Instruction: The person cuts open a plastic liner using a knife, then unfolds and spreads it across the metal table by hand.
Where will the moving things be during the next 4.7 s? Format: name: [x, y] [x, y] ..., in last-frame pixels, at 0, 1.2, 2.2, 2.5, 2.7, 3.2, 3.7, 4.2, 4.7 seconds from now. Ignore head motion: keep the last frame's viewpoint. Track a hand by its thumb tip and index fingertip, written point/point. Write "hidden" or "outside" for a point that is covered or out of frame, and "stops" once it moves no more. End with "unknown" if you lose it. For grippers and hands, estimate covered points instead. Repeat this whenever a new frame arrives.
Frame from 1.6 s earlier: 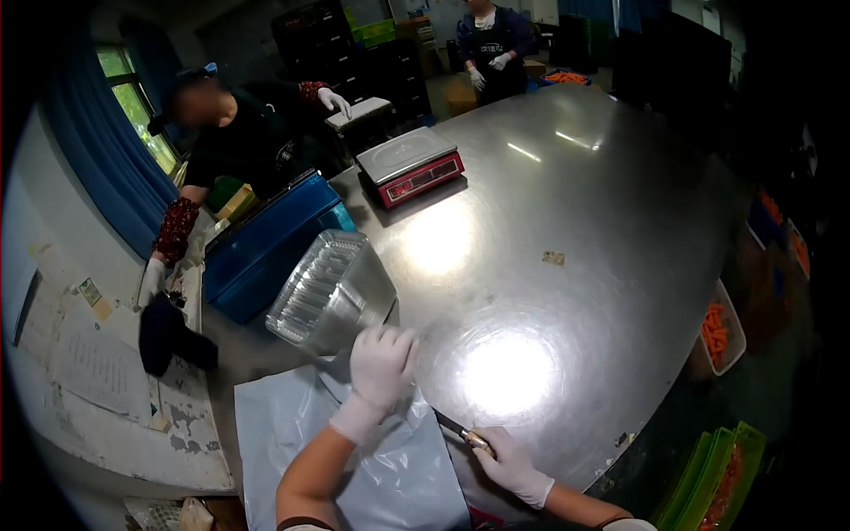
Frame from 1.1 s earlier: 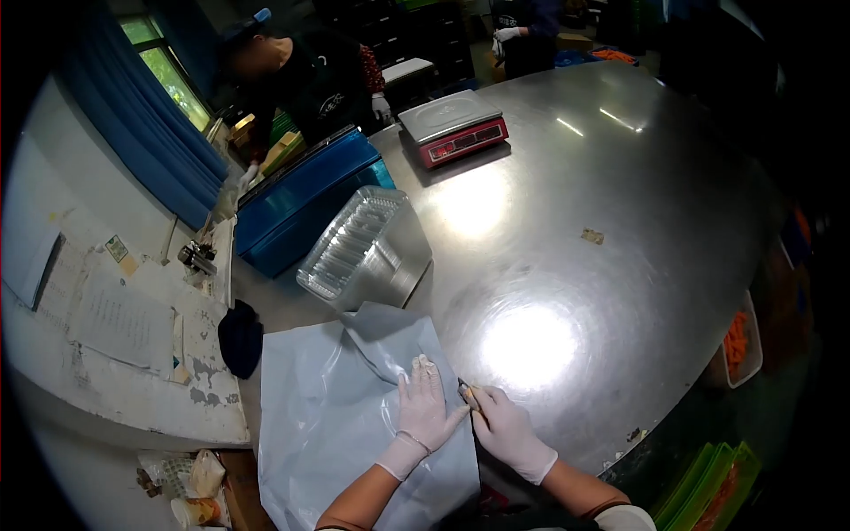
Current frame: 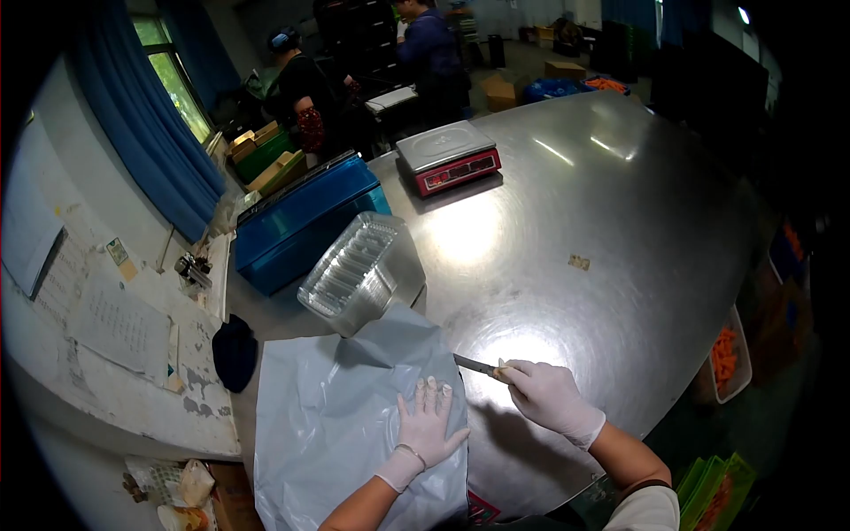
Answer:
gray and black plastic liner: [356, 425] [354, 428] [376, 426] [378, 431] [385, 450] [391, 483] [402, 504] [404, 512] [410, 502]
curved knife with wooden handle: [491, 370] [473, 379] [486, 383] [498, 391] [506, 399] [544, 425] [560, 428] [576, 435] [560, 436]
left hand: [465, 431]/[444, 387] [444, 409]/[433, 380] [428, 351]/[431, 336] [434, 358]/[438, 339] [445, 375]/[448, 358] [464, 413]/[455, 400] [480, 418]/[468, 406] [489, 427]/[478, 416] [502, 406]/[494, 386]
right hand: [512, 384]/[506, 374] [492, 398]/[484, 378] [489, 403]/[488, 384] [504, 412]/[506, 389] [517, 419]/[516, 398] [563, 441]/[551, 423] [581, 443]/[570, 428] [599, 449]/[585, 433] [567, 462]/[567, 435]

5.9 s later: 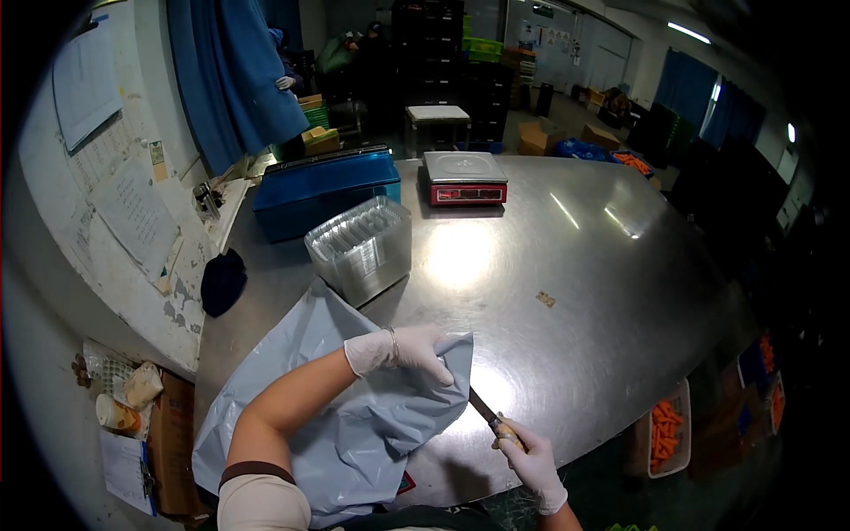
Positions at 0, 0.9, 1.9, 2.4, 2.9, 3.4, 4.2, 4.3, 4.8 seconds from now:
gray and black plastic liner: [345, 418] [339, 423] [317, 394] [299, 404] [268, 417] [283, 420] [287, 421] stops
curved knife with wooden handle: [494, 421] [515, 425] [519, 377] [492, 326] [416, 439] [441, 488] [423, 505] [430, 496] [432, 494]
left hand: [450, 382]/[449, 368] [439, 407]/[440, 388] [430, 438]/[439, 414] [320, 491]/[332, 463] [192, 457]/[195, 440] [363, 479]/[379, 477] [360, 474]/[366, 473] [362, 474]/[369, 476] [386, 468]/[397, 470]
right hand: [500, 442]/[501, 420] [528, 444]/[523, 428] [499, 423]/[504, 411] [456, 358]/[456, 357] [393, 469]/[397, 465] [457, 517]/[458, 503] [444, 524]/[439, 513] [447, 516]/[445, 506] [439, 513]/[439, 502]

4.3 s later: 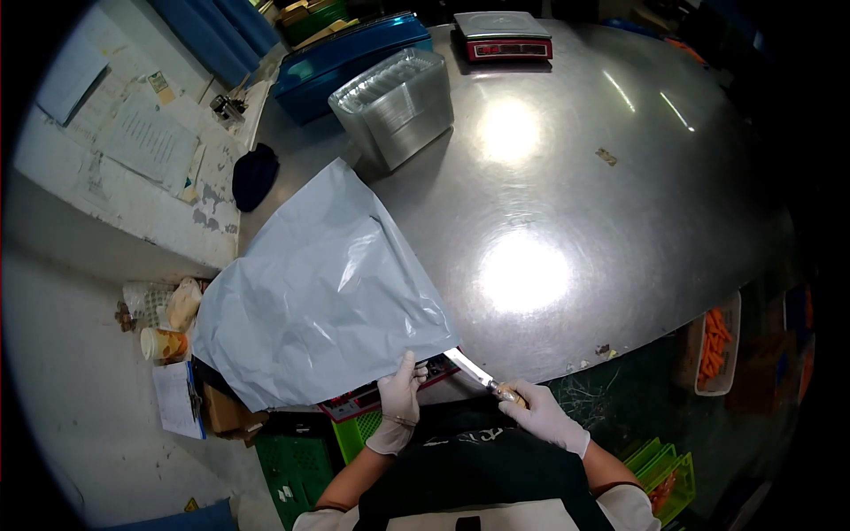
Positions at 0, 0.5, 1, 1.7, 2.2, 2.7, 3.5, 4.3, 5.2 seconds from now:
gray and black plastic liner: [321, 297] [326, 297] [331, 296] [335, 295] [340, 298] [342, 297] [332, 305] [337, 308] [337, 310]
curved knife with wooden handle: [483, 378] [485, 376] [493, 369] [508, 355] [498, 320] [475, 280] [449, 236] [449, 237] [454, 241]
left hand: [407, 352]/[415, 354] [435, 343]/[447, 346] [446, 338]/[451, 343] [445, 334]/[453, 340] [454, 348]/[457, 351] [452, 362]/[454, 364] [444, 396]/[441, 387] [451, 404]/[448, 395] [443, 416]/[439, 402]
right hand: [501, 405]/[499, 391] [492, 401]/[493, 387] [503, 390]/[505, 367] [523, 377]/[522, 353] [516, 341]/[514, 318] [493, 292]/[487, 276] [461, 242]/[459, 233] [448, 238]/[445, 233] [461, 247]/[457, 242]

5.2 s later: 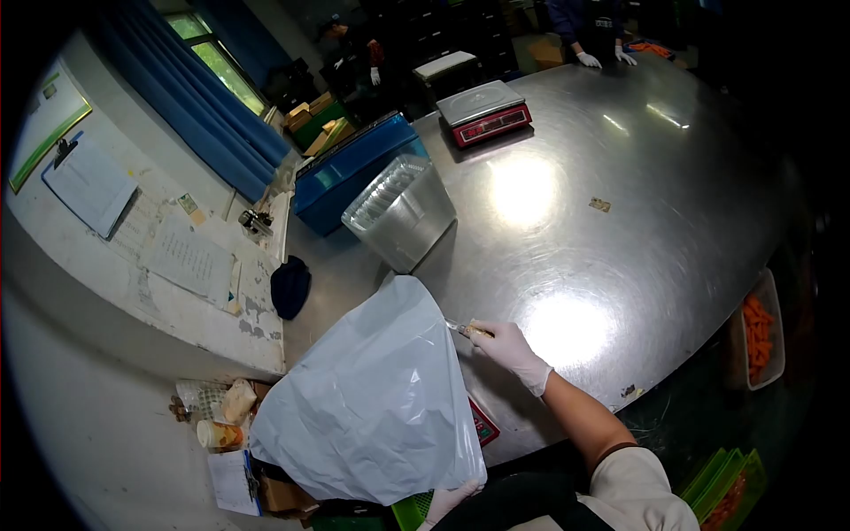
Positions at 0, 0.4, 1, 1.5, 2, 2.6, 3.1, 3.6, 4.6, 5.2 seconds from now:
curved knife with wooden handle: [466, 329] [467, 328] [468, 332] [448, 349] [460, 346] [471, 377] [480, 370] [453, 344] [451, 339] [459, 335]
left hand: [476, 478]/[473, 467] [470, 478]/[469, 473] [466, 487]/[457, 472] [468, 505]/[465, 496] [464, 388]/[436, 352] [457, 385]/[441, 358] [460, 384]/[428, 354] [468, 402]/[436, 371] [453, 357]/[419, 332] [439, 353]/[415, 328]
right hand: [472, 334]/[469, 329] [473, 332]/[473, 327] [477, 333]/[476, 324] [452, 353]/[447, 339] [468, 351]/[466, 344] [478, 389]/[476, 372] [489, 379]/[485, 366] [462, 357]/[459, 343] [457, 356]/[456, 342] [468, 346]/[468, 336]

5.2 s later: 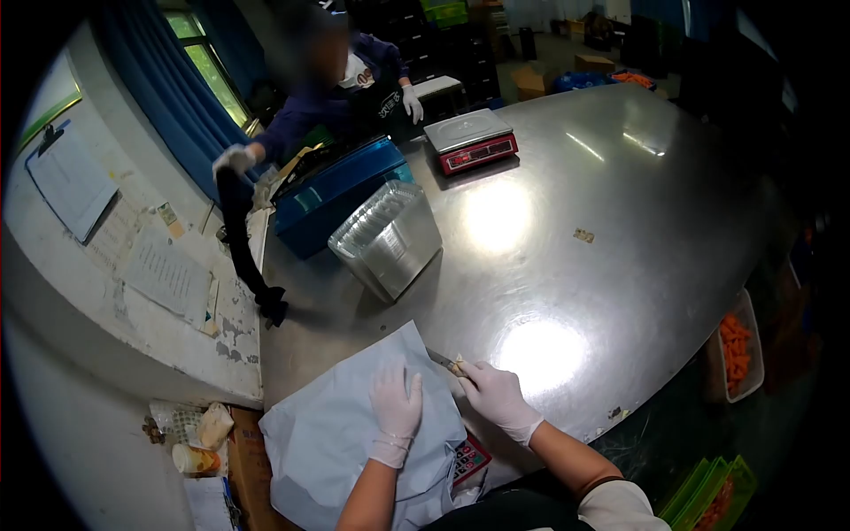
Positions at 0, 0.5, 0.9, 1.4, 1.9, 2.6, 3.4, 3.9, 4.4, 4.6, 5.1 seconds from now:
gray and black plastic liner: [359, 431] [359, 433] [359, 431] [362, 428] [364, 423] [364, 423] [375, 443] [364, 426] [576, 443] [677, 392] [760, 419]
curved knife with wooden handle: [453, 366] [465, 348] [461, 340] [541, 233] [497, 344] [244, 483] [202, 493] hidden hidden hidden hidden
left hand: [431, 383]/[405, 358] [436, 380]/[402, 353] [438, 381]/[404, 353] [439, 385]/[409, 355] [457, 398]/[453, 374] [253, 492]/[245, 488] [199, 501]/[197, 501] [446, 513]/[439, 496] [610, 466]/[615, 466] [696, 369]/[706, 359] [718, 249]/[722, 256]
right hand: [463, 377]/[462, 367] [478, 354]/[474, 347] [475, 344]/[472, 339] [552, 244]/[549, 239] [514, 389]/[517, 353] [489, 435]/[483, 414] [458, 477]/[469, 466] [438, 497]/[455, 491] [695, 428]/[680, 420] [769, 414]/[761, 401] unknown

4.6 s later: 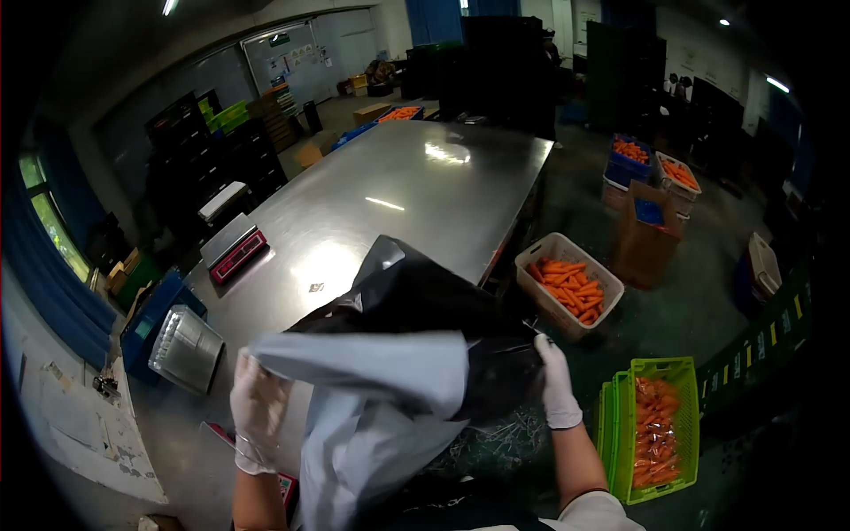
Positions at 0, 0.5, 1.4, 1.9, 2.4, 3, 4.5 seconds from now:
gray and black plastic liner: [392, 372] [531, 345] [563, 407] [588, 406] [551, 329] [277, 280] [334, 232]
left hand: [249, 354]/[260, 345] [329, 254]/[343, 255] [460, 296]/[459, 303] [412, 334]/[450, 283] [282, 223]/[297, 220] [53, 225]/[46, 211] [270, 147]/[258, 126]
right hand: [540, 334]/[528, 328] [716, 350]/[716, 362] [776, 427]/[773, 426] unknown

